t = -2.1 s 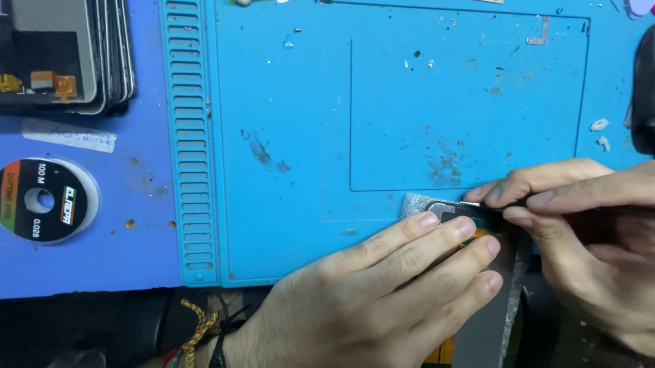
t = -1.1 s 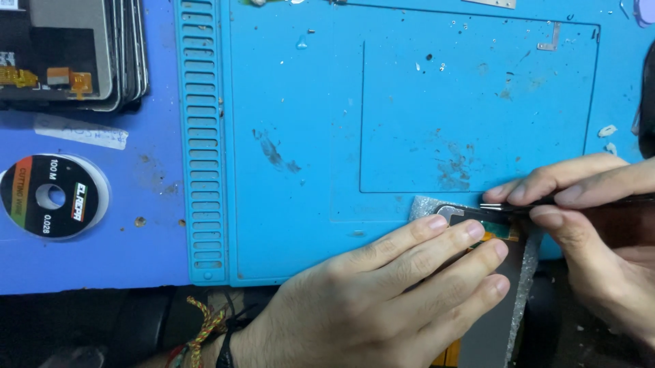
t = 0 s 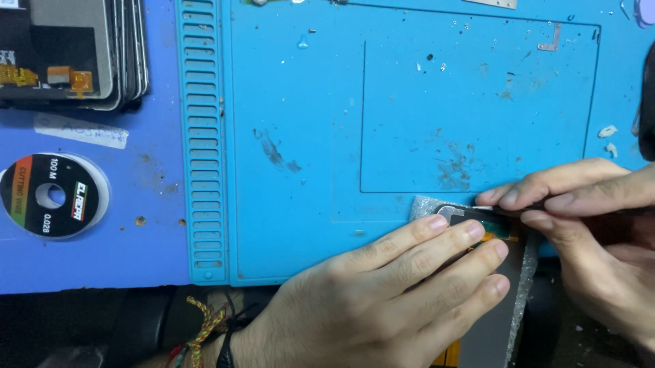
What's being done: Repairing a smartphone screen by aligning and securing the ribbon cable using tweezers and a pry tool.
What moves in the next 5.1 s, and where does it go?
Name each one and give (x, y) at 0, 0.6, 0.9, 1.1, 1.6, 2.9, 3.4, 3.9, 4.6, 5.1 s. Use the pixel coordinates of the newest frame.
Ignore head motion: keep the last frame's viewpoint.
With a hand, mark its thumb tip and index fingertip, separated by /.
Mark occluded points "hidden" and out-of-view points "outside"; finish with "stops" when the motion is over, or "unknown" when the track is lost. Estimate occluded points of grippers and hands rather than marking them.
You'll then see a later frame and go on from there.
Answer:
black tweezers: (569, 214) (576, 202) (581, 197) (584, 194) (573, 207) (578, 205) (606, 236) hidden hidden outside
left hand: (476, 300)/(497, 285) (475, 304)/(499, 286) (473, 305)/(499, 286) (474, 307)/(499, 287) (472, 303)/(498, 286) (473, 304)/(498, 287) (488, 331)/(522, 297) (499, 356)/(576, 341) (516, 361)/(567, 346) outside/(572, 338)
right hand: (527, 194)/(515, 202) (536, 182)/(522, 196) (549, 173)/(529, 186) (554, 174)/(536, 184) (537, 197)/(549, 205) (540, 182)/(524, 196) (604, 241)/(619, 245) (561, 277)/(591, 249) outside/(649, 300) outside

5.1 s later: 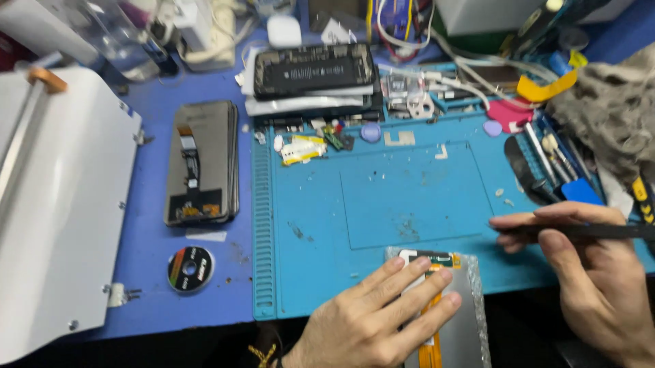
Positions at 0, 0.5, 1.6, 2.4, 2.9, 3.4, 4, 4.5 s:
black tweezers: (583, 231) (527, 248) (497, 258) (475, 250) (476, 251) (482, 252) (479, 251) (474, 249)
left hand: (431, 322)/(454, 300) (427, 301)/(439, 285) (429, 303)/(441, 282) (425, 302)/(440, 285) (424, 301)/(437, 286) stops
right hand: (549, 234)/(547, 220) (542, 248)/(518, 235) (488, 252)/(477, 266) (472, 244)/(467, 251) (470, 244)/(461, 257) (472, 249)/(460, 260) (473, 244)/(465, 253) (471, 246)/(464, 248)

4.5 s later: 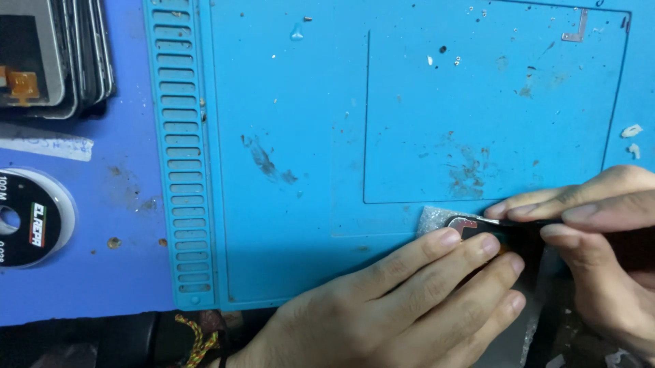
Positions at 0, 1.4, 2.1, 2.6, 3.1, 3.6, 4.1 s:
right hand: (564, 217)/(546, 215) (560, 216)/(523, 220) (560, 212)/(520, 218) (552, 205)/(525, 214) (559, 208)/(527, 214) (555, 210)/(556, 211) (555, 209)/(542, 214)

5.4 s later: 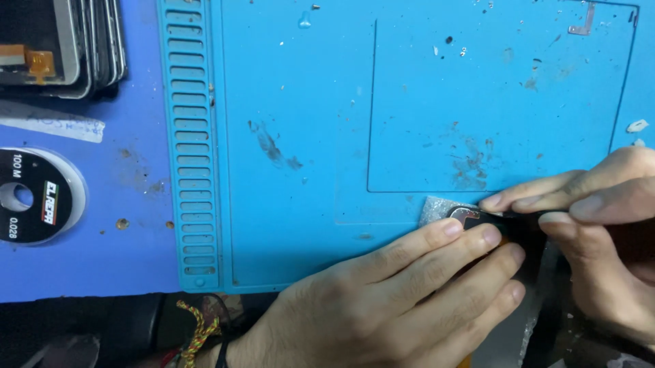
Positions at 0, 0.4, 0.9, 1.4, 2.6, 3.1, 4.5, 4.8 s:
right hand: (550, 199)/(520, 212) (540, 205)/(507, 214) (546, 203)/(517, 215) (553, 202)/(550, 207) (547, 204)/(524, 213) (543, 204)/(511, 213) (553, 199)/(531, 200) (542, 209)/(508, 202)

